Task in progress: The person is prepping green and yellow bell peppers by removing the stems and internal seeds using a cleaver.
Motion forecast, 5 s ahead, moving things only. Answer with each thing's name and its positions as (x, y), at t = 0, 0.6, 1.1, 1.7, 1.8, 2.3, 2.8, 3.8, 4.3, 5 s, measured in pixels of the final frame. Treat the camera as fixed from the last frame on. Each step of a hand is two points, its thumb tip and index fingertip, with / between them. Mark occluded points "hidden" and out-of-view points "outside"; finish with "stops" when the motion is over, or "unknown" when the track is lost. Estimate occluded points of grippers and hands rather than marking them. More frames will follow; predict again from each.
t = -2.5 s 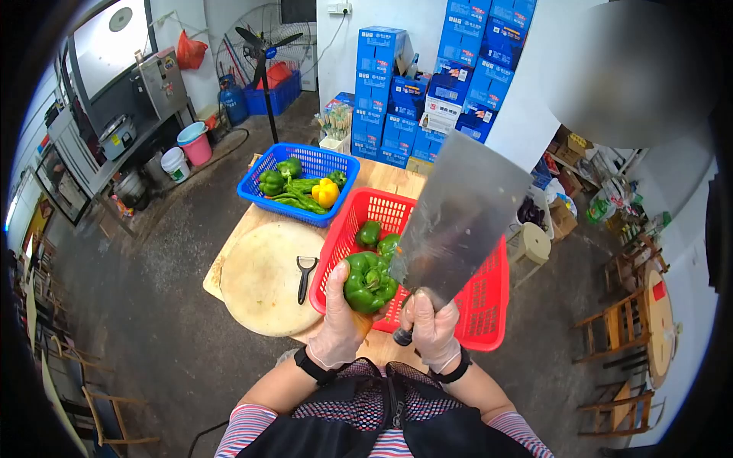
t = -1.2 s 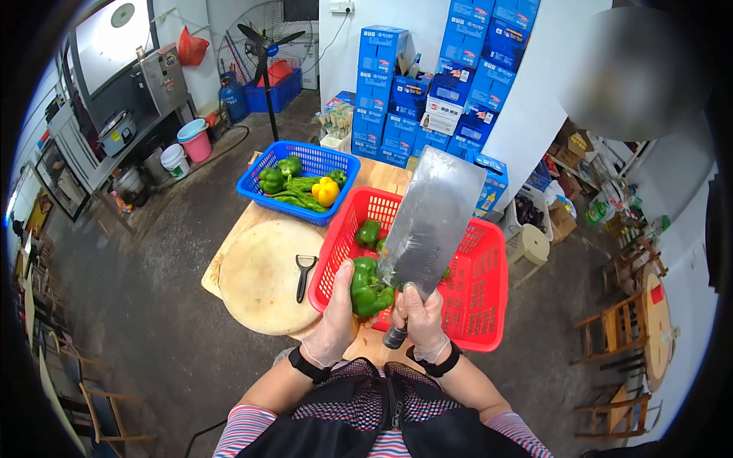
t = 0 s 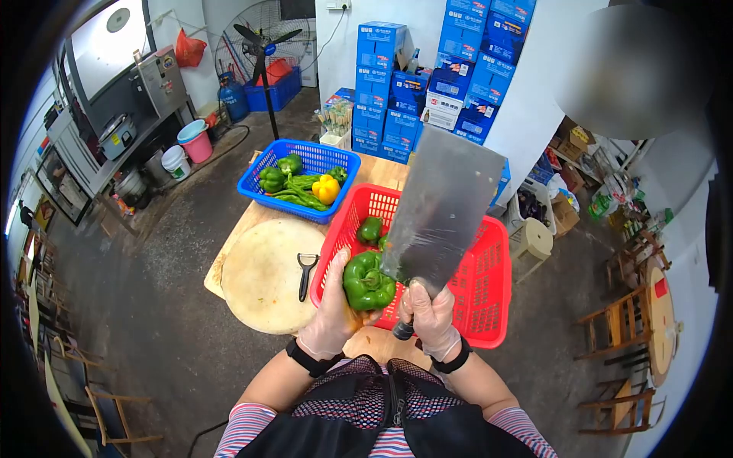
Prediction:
steel cleaver: (440, 215) (406, 231) (417, 222) (419, 226) (419, 230) (409, 231) (428, 208) (425, 211) (415, 209) (448, 206)
green bell pepper: (369, 282) (368, 295) (366, 297) (370, 296) (371, 298) (369, 286) (366, 281) (366, 292) (367, 292) (345, 283)
left hand: (339, 247)/(380, 260) (347, 258)/(382, 282) (345, 257)/(383, 282) (349, 258)/(384, 283) (354, 262)/(388, 288) (350, 255)/(381, 270) (352, 263)/(371, 262) (364, 283)/(366, 266) (366, 298)/(362, 262) (317, 270)/(340, 263)
right hand: (417, 280)/(414, 300) (409, 290)/(413, 306) (410, 283)/(412, 303) (409, 285)/(409, 304) (407, 290)/(406, 310) (409, 278)/(409, 290) (384, 293)/(408, 256) (390, 283)/(407, 253) (394, 279)/(406, 247) (421, 258)/(436, 234)

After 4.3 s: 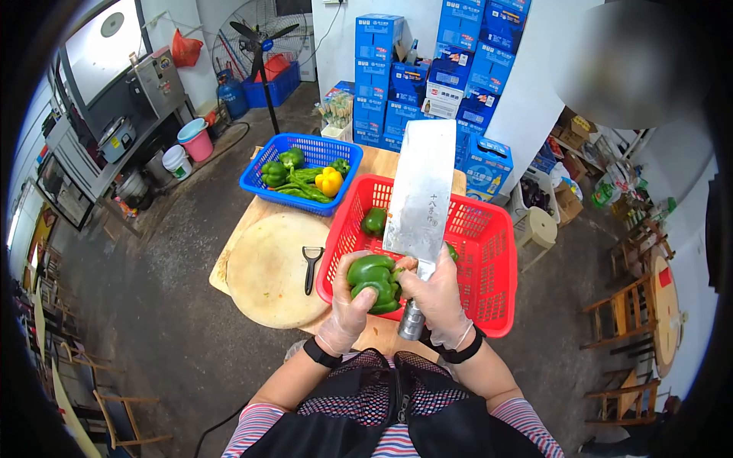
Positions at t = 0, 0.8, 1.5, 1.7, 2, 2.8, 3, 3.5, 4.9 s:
steel cleaver: (420, 197) (453, 194) (495, 266) (498, 270) (488, 260) (413, 238) (449, 240) (515, 277) (484, 207)
green bell pepper: (373, 283) (351, 274) (299, 182) (305, 172) (312, 158) stops
green bell pepper: hidden (424, 291) (424, 291) (424, 291) (424, 291) (424, 291) (424, 291) (424, 291) (390, 287)
pepper stem with seed core: hidden (411, 263) (455, 305) (458, 311) (447, 306) (302, 353) hidden hidden hidden
left hand: (374, 288)/(368, 252) (323, 261)/(346, 254) (280, 161)/(291, 167) (283, 139)/(292, 148) (320, 171)/(323, 173) (312, 350)/(307, 346) (303, 362)/(293, 358) (418, 301)/(414, 278) (407, 319)/(384, 249)
right hand: (402, 269)/(413, 236) (428, 246)/(442, 222) (470, 294)/(482, 285) (472, 301)/(485, 290) (461, 293)/(477, 281) (403, 287)/(410, 271) (436, 281)/(443, 268) (496, 311)/(500, 302) (472, 286)/(469, 267)

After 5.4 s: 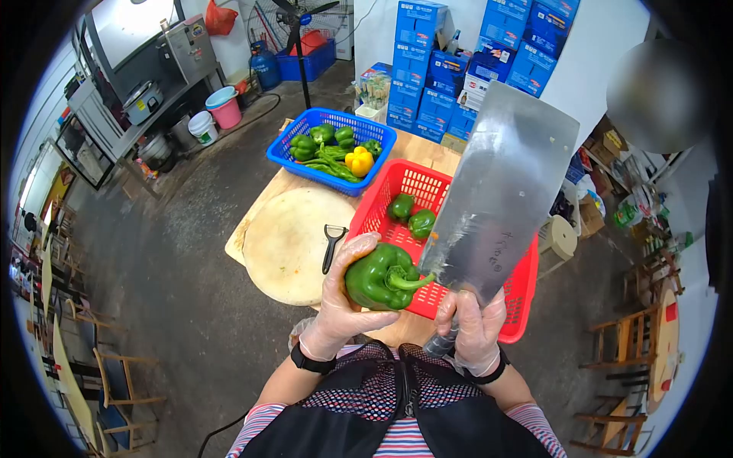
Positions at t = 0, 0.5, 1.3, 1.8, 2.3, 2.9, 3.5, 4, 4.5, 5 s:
steel cleaver: (497, 197) (526, 200) (528, 228) (518, 215) (519, 214) (531, 195) (501, 213) (490, 204) (502, 208) (484, 209)
green bell pepper: (380, 277) (402, 275) (413, 275) (416, 271) (415, 273) (398, 265) (400, 277) (402, 274) stops
left hand: (397, 312)/(371, 239) (415, 320)/(394, 241) (426, 318)/(409, 242) (427, 303)/(413, 236) (415, 290)/(417, 237) (367, 267)/(403, 241) (380, 275)/(415, 252) (380, 260)/(420, 253) (383, 251)/(418, 245) (393, 254)/(424, 256)
right hand: (469, 291)/(457, 280) (482, 298)/(471, 294) (467, 306)/(460, 305) (475, 287)/(459, 316) (470, 291)/(457, 310) (478, 294)/(465, 306) (456, 293)/(446, 299) (460, 283)/(451, 305) stops

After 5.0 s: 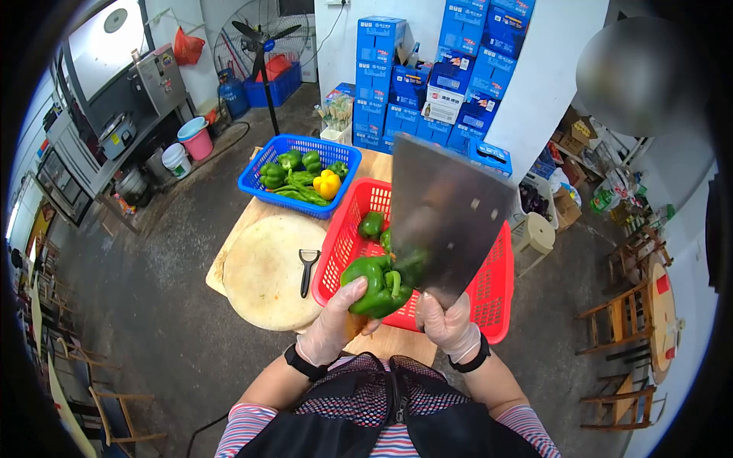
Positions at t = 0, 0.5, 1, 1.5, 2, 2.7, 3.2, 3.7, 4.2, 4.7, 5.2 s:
steel cleaver: (444, 218) (433, 216) (447, 216) (456, 217) (471, 210) (450, 222) (454, 214) (460, 211) (463, 210) (458, 215) (444, 224)
left hand: (358, 271)/(391, 270) (349, 261)/(385, 270) (334, 263)/(376, 251) (346, 266)/(389, 266) (343, 262)/(386, 255) (357, 264)/(385, 264) (358, 275)/(384, 248) (323, 260)/(369, 247) (329, 258)/(384, 258) (331, 261)/(384, 261) (343, 259)/(387, 264)
right hand: (427, 292)/(426, 310) (423, 287)/(424, 309) (422, 293)/(416, 312) (422, 291)/(417, 315) (433, 290)/(425, 315) (432, 298)/(427, 313) (428, 284)/(422, 303) (430, 293)/(423, 314) (432, 291)/(421, 317) (422, 296)/(418, 320) (414, 295)/(412, 317)

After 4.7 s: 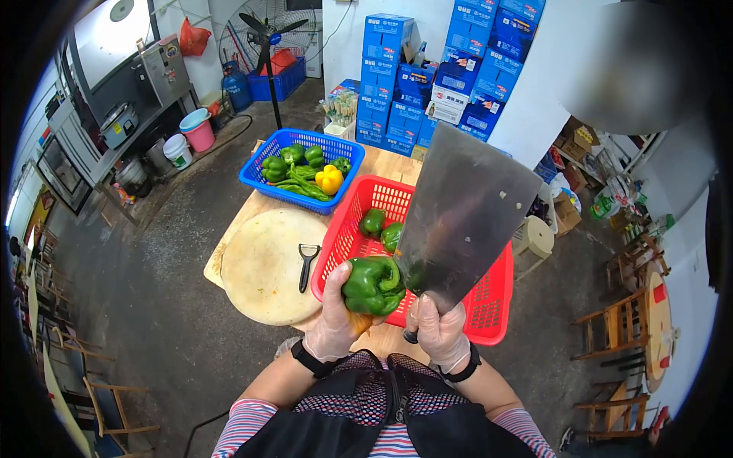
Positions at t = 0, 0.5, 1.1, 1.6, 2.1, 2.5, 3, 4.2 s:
steel cleaver: (463, 215) (447, 224) (446, 212) (462, 198) (467, 194) (510, 195) (495, 254) (477, 257)
green bell pepper: (372, 286) (375, 285) (377, 281) (371, 284) (377, 291) (359, 273) (293, 208) (274, 169)
pepper stem with seed core: hidden hidden hidden hidden (415, 286) (436, 260) (441, 298) (417, 303)
left hand: (334, 257)/(386, 259) (345, 256)/(389, 263) (346, 257)/(386, 255) (356, 275)/(375, 253) (372, 290)/(378, 260) (333, 254)/(360, 250) (275, 192)/(283, 194) (323, 204)/(316, 191)
right hand: (424, 295)/(418, 319) (416, 294)/(413, 317) (424, 283)/(415, 300) (409, 277)/(424, 261) (430, 260)/(442, 242) (463, 246)/(477, 234) (462, 287)/(471, 279) (442, 293)/(449, 287)

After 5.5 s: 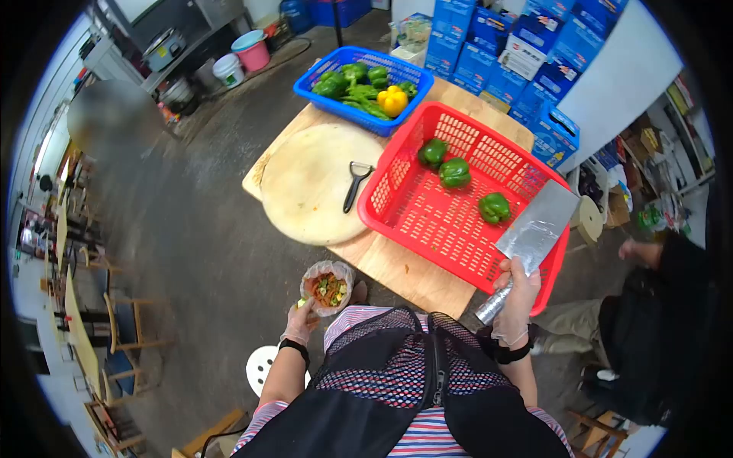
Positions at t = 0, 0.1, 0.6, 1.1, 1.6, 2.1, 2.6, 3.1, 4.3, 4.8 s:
steel cleaver: (537, 231) (540, 230) (569, 268) (572, 307) (568, 293) (559, 245) (598, 190) (564, 164) (562, 177) (555, 175)
green bell pepper: (494, 207) (494, 207) (494, 207) (484, 218) (474, 229) (451, 251) (491, 201) (459, 194) (470, 211) (468, 212)
left hand: (311, 298)/(306, 300) (315, 291)/(299, 295) (468, 240)/(467, 217) (496, 229)/(518, 207) (468, 242)/(476, 214) (459, 255)/(456, 233) (466, 157)/(497, 181) (431, 158)/(466, 172) (442, 168)/(471, 189) (443, 171)/(473, 192)
right hand: (516, 255)/(516, 255) (519, 256)/(519, 254) (542, 295)/(541, 290) (540, 342)/(538, 336) (541, 324)/(537, 320) (539, 283)/(533, 278) (565, 244)/(555, 235) (530, 229)/(508, 240) (522, 234)/(499, 260) (516, 236)/(496, 265)

